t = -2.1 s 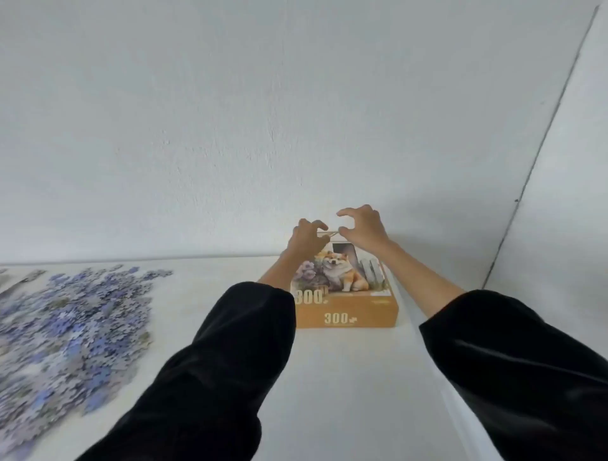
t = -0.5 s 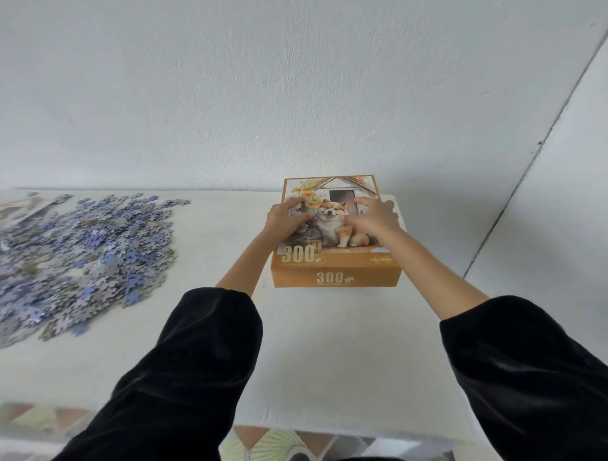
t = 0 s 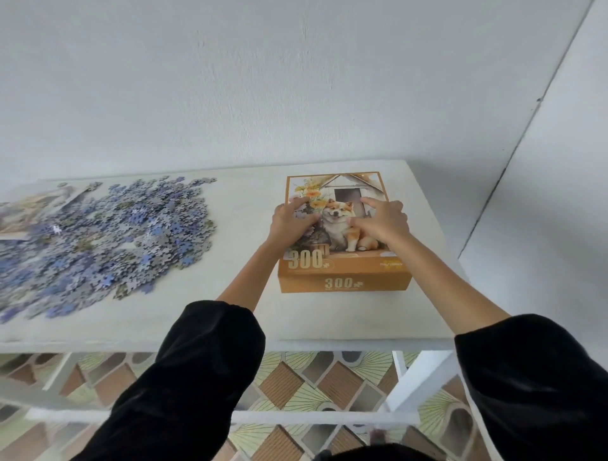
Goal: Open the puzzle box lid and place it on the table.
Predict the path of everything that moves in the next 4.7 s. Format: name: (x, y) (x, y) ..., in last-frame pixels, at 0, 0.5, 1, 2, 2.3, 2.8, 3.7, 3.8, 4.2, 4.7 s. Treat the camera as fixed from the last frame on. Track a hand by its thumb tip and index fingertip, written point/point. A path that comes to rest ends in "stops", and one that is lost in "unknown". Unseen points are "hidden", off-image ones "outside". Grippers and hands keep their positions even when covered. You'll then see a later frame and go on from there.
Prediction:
orange puzzle box lid with dog picture: (340, 224) (350, 246) (350, 247) (352, 231) (351, 224) (352, 229) (354, 205) (354, 206) (360, 188) (379, 130)
left hand: (318, 212)/(307, 196) (327, 232)/(315, 215) (320, 240)/(313, 223) (322, 225)/(317, 206) (320, 214)/(316, 197) (310, 211)/(302, 198) (318, 197)/(308, 176) (318, 196)/(308, 175) (326, 178)/(320, 161) (346, 121)/(341, 106)
right hand: (348, 216)/(361, 195) (359, 237)/(374, 215) (369, 245)/(378, 222) (370, 238)/(372, 207) (370, 229)/(376, 197) (371, 229)/(403, 201) (372, 208)/(389, 167) (373, 209)/(388, 170) (379, 186)/(384, 164) (395, 126)/(400, 107)

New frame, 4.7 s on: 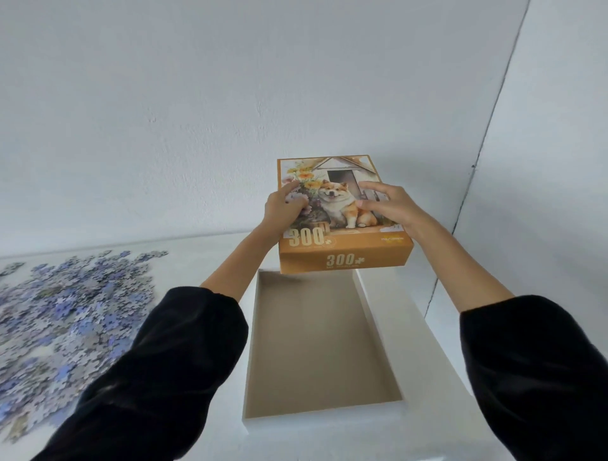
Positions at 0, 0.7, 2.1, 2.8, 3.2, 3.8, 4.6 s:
orange puzzle box lid with dog picture: (338, 204) (344, 208) (346, 238) stops
white puzzle box base: (318, 340) (318, 340) (318, 340) (322, 336) (289, 311) (233, 268) (255, 267)
left hand: (304, 196)/(298, 181) (320, 207)/(316, 188) (295, 261)/(295, 246) (274, 335)/(274, 299) (247, 281)/(248, 258) (196, 219)/(199, 206) (212, 230)/(212, 217)
right hand: (354, 201)/(356, 181) (363, 214)/(363, 192) (340, 253)/(340, 232) (344, 330)/(342, 304) (308, 283)/(310, 261) (251, 223)/(256, 204) (263, 234)/(260, 219)

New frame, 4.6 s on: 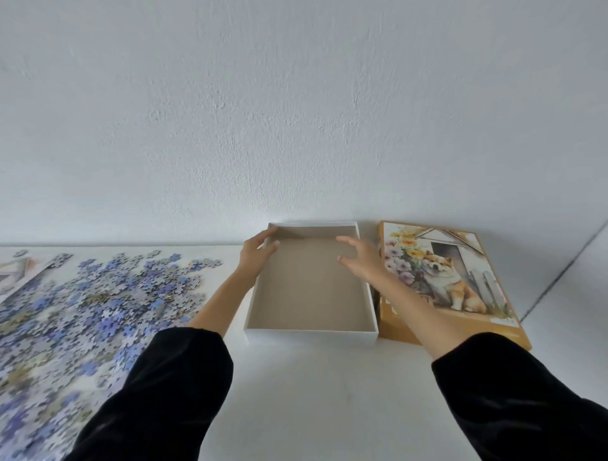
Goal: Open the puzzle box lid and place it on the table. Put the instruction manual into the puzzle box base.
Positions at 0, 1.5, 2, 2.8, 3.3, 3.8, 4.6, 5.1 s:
white puzzle box base: (312, 280) (319, 276) (317, 274) (323, 258) stops
instruction sheet with dog picture: (14, 276) (14, 276) (14, 276) (14, 276) (14, 276) (14, 276) (14, 276) outside
left hand: (277, 245)/(277, 228) (293, 262)/(292, 242) (292, 263)/(288, 238) (277, 249)/(273, 224) (187, 294)/(179, 260) outside outside outside
right hand: (339, 257)/(335, 237) (428, 257)/(444, 241) (424, 250)/(441, 236) (388, 240)/(394, 218) (267, 270)/(264, 241) (47, 315)/(51, 275) outside outside/(2, 281)

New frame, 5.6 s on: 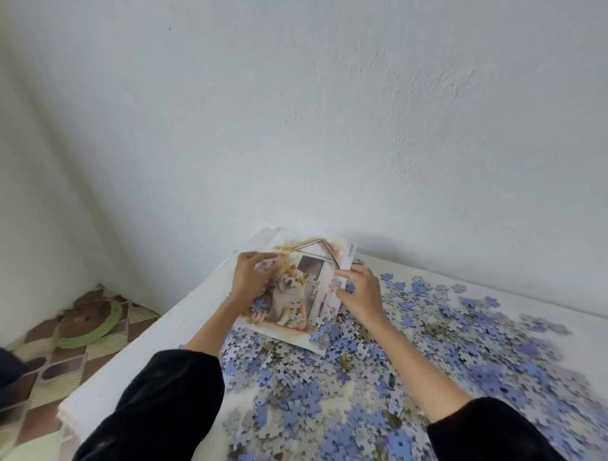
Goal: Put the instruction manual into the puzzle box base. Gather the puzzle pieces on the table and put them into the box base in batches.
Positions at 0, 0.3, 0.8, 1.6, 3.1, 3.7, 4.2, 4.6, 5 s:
instruction sheet with dog picture: (295, 290) (317, 268) (394, 265) outside outside outside outside outside outside
left hand: (281, 267)/(278, 258) (295, 255)/(295, 232) (353, 260)/(349, 223) (567, 303)/(599, 254) outside outside outside outside (556, 319)/(555, 314)
right hand: (334, 287)/(335, 269) (364, 279)/(362, 251) (437, 284)/(424, 249) outside outside outside outside outside (591, 344)/(574, 316)

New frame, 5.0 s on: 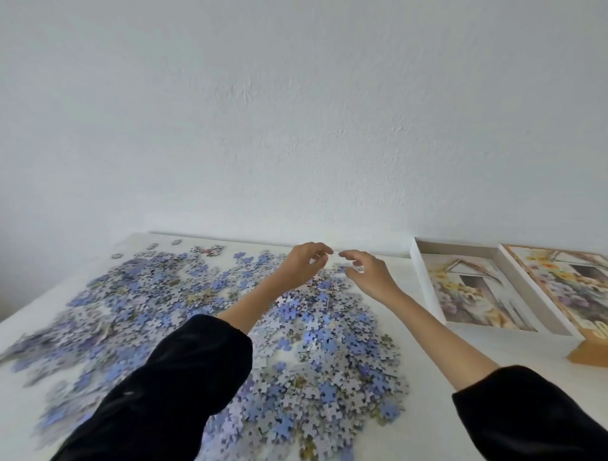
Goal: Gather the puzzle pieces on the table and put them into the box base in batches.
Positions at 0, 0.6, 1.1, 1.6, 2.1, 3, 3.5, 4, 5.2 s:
pile of blue and grey puzzle pieces: (247, 337) (247, 337) (247, 337) (223, 325) (221, 329) (248, 331) (264, 337) (263, 332) (258, 334)
left hand: (324, 256)/(330, 253) (236, 256)/(245, 249) (135, 256)/(133, 248) (126, 231)/(145, 233) (137, 238)/(159, 246) (191, 235)/(199, 239) (212, 245)/(226, 247) (210, 241)/(224, 246) (245, 242)/(256, 244)
right hand: (344, 267)/(338, 252) (274, 265)/(268, 252) (228, 274)/(221, 261) (234, 271)/(221, 260) (237, 272)/(224, 262) (237, 272)/(224, 264) (315, 258)/(309, 248) (318, 248)/(320, 242) (277, 249)/(275, 244)

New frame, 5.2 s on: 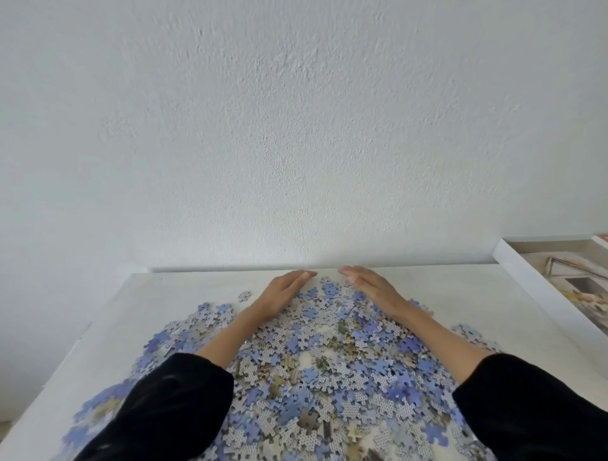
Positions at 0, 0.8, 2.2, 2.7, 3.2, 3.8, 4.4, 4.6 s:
pile of blue and grey puzzle pieces: (318, 375) (312, 376) (329, 434) (334, 460) outside outside outside outside
left hand: (309, 275)/(316, 272) (294, 298)/(303, 297) (229, 333)/(236, 313) (134, 376)/(147, 359) (135, 402)/(140, 375) (121, 460)/(115, 429) outside/(118, 446) outside/(101, 458)
right hand: (350, 277)/(338, 269) (333, 299)/(316, 294) (402, 336)/(389, 306) (489, 339)/(470, 323) (488, 358)/(470, 334) (514, 385)/(493, 358) (527, 403)/(507, 377) (569, 420)/(528, 387)

